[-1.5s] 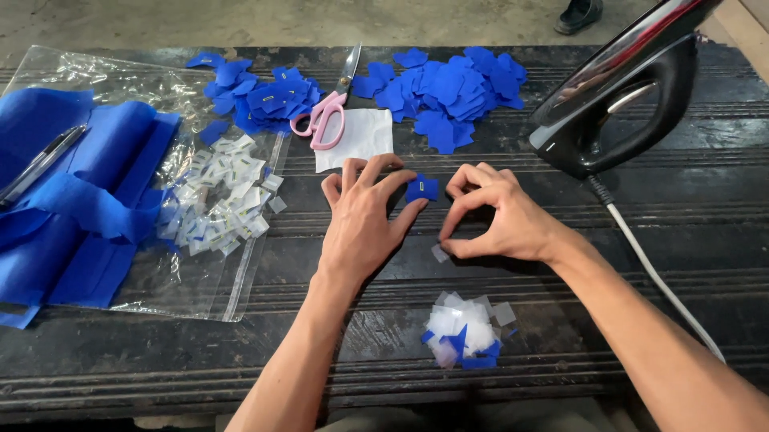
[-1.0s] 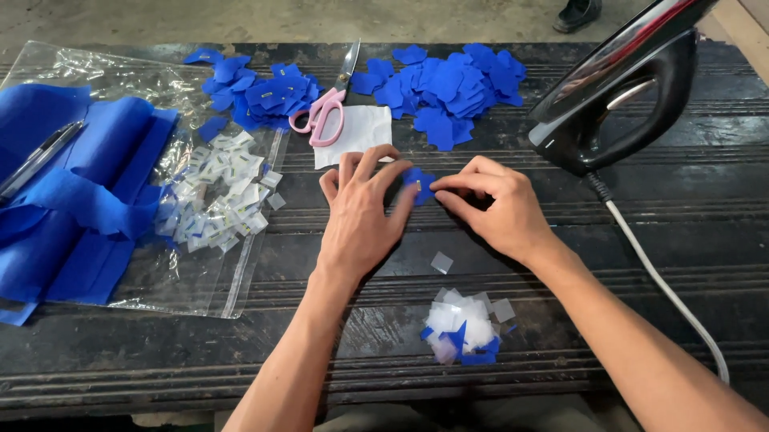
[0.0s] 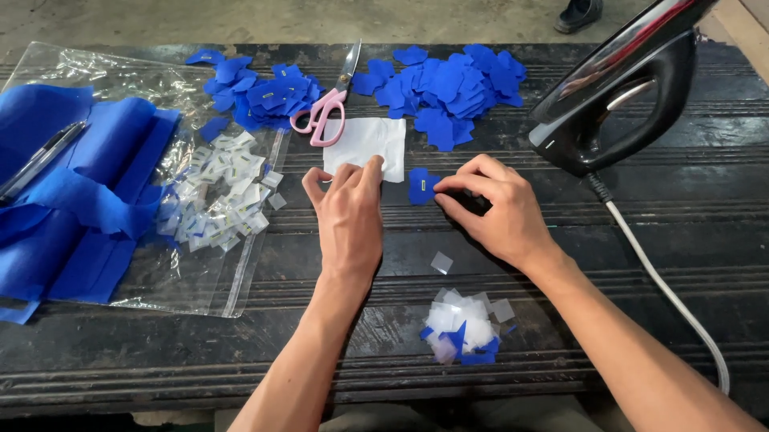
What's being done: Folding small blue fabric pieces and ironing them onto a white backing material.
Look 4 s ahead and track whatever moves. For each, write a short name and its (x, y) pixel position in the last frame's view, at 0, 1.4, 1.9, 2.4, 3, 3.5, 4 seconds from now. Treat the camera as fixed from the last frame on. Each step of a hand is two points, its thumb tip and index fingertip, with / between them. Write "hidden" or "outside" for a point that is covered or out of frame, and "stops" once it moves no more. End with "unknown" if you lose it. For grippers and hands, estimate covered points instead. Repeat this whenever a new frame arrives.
black and red clothes iron: (621, 90) (621, 90) (621, 90) (628, 84) (529, 119) (544, 184) (538, 193)
white cloth square: (365, 149) (432, 176) stops
left hand: (372, 177)/(377, 165) (433, 193)/(430, 169) (430, 199)/(420, 176) (430, 202)/(415, 174) (439, 208)/(414, 171) stops
right hand: (437, 194)/(437, 190) (471, 170)/(479, 178) (555, 149)/(568, 149) (663, 95)/(661, 101) (544, 86)/(577, 76) (507, 160)/(547, 146) (501, 176)/(534, 150)

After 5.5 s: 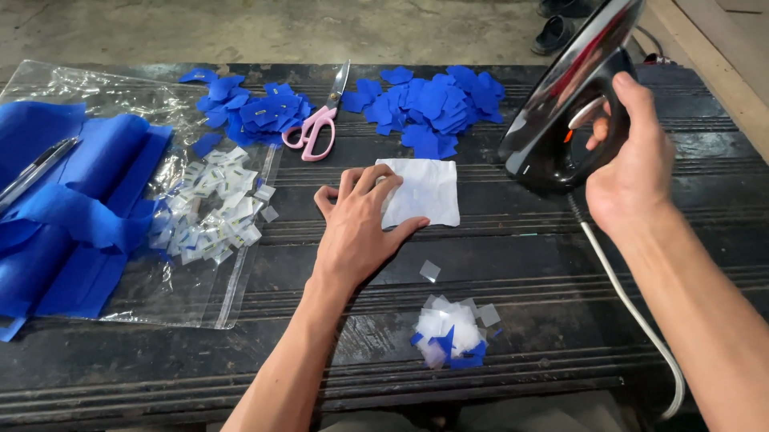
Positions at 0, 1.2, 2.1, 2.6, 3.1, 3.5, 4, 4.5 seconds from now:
white cloth square: (418, 192) (413, 189) (410, 180) (405, 172) (361, 158) (353, 150) stops
left hand: (427, 221)/(401, 186) (422, 222)/(419, 210) (414, 208)/(414, 208) (399, 190)/(397, 191) (392, 178)/(370, 163) (396, 182)/(363, 168) (392, 185)/(354, 164) (419, 216)/(410, 189)
right hand: (619, 82)/(617, 102) (465, 183)/(462, 179) (462, 183)/(452, 175) (435, 203)/(424, 195) (439, 202)/(428, 199) (440, 203)/(429, 201) (436, 204)/(429, 204) (427, 199)/(423, 183)

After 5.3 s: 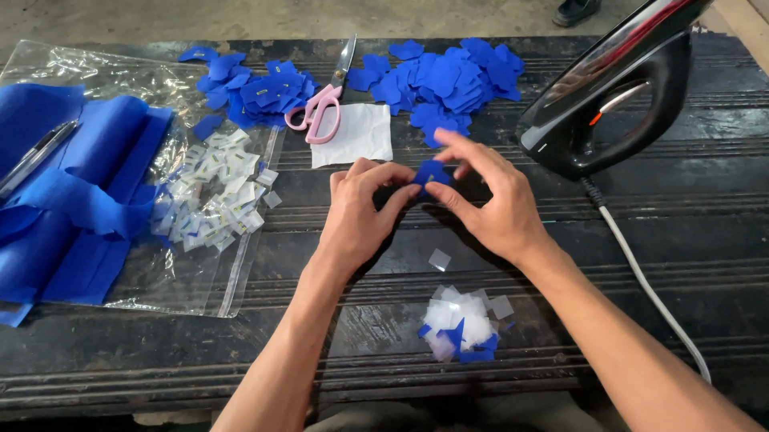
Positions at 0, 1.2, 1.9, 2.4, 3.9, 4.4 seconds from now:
small blue fabric piece: hidden hidden hidden hidden (436, 130) (428, 151)
left hand: (422, 191)/(418, 181) (423, 194)/(410, 187) (421, 192)/(417, 189) (422, 195)/(417, 192) (294, 84)/(309, 97) (409, 186)/(427, 172)
right hand: (427, 186)/(435, 134) (440, 177)/(438, 190) (435, 186)/(433, 191) (431, 192)/(434, 191) (423, 192)/(428, 192) (436, 184)/(425, 149)

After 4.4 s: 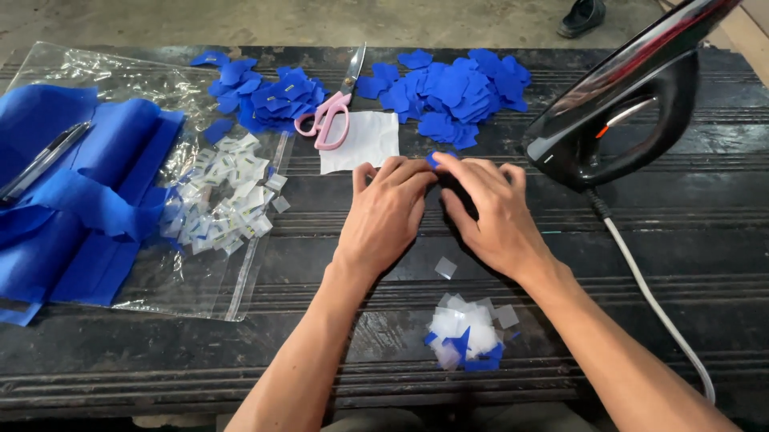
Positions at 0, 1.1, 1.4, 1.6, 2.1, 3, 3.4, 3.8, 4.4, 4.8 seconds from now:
small blue fabric piece: (437, 160) (436, 191) (437, 190) (435, 190) (431, 193) (437, 196) (434, 193) stops
small translucent label: (276, 182) (276, 182) (276, 182) (276, 182) (276, 182) (276, 182) (276, 182) (276, 182) (273, 186) (379, 161)
left hand: (417, 193)/(435, 180) (423, 196)/(428, 184) (424, 197)/(426, 180) (425, 197)/(428, 179) (410, 192)/(423, 184) (427, 172)/(431, 196) (431, 180)/(429, 196) (360, 169)/(362, 156) (280, 184)/(273, 176) (382, 160)/(382, 156)
right hand: (445, 193)/(435, 158) (444, 191)/(451, 188) (452, 186)/(452, 180) (449, 190)/(451, 184) (447, 192)/(448, 190) (449, 181)/(451, 185) stops

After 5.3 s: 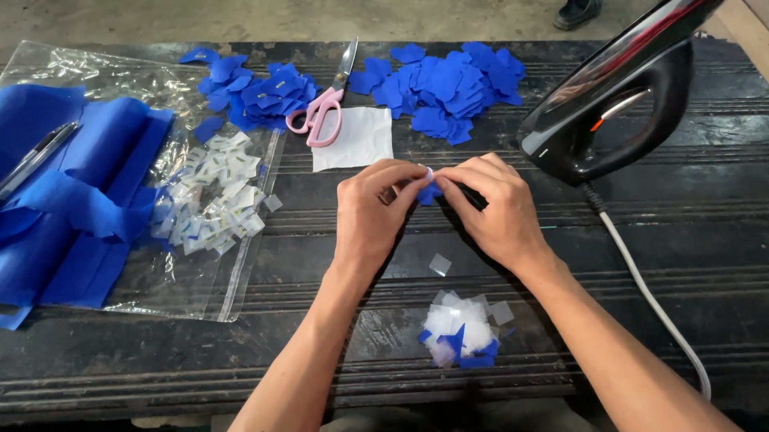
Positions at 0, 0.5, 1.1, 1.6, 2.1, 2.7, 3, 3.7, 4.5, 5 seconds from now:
left hand: (429, 180)/(431, 171) (428, 195)/(430, 186) (421, 182)/(423, 168) (420, 187)/(424, 172) (415, 182)/(408, 152) (427, 202)/(412, 155) (430, 201)/(410, 149) stops
right hand: (438, 179)/(434, 175) (437, 180)/(438, 180) (432, 184)/(435, 164) (427, 187)/(429, 177) (434, 183)/(433, 175) (430, 191)/(428, 172) stops

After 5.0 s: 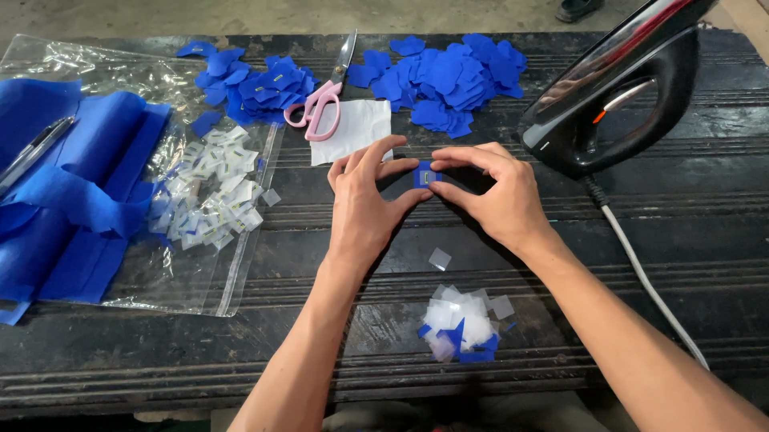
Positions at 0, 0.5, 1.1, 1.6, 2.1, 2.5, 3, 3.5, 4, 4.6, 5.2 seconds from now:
white cloth square: (352, 131) (352, 131) (353, 131) (367, 126) (414, 160) (425, 171) (427, 178) stops
left hand: (431, 194)/(404, 140) (431, 192)/(406, 141) (374, 168)/(375, 123) (382, 152)/(379, 116) (435, 181)/(419, 142) (430, 184)/(394, 159) (436, 201)/(397, 163) (433, 204)/(396, 162) (426, 198)/(408, 166) stops
right hand: (431, 186)/(432, 156) (435, 188)/(435, 153) (432, 186)/(434, 155) (448, 156)/(439, 148) (463, 148)/(446, 146) (471, 155)/(457, 157) (483, 152)/(466, 159) (448, 180)/(453, 166) (454, 177)/(455, 170) (566, 137)/(584, 120) (658, 90)/(660, 101)

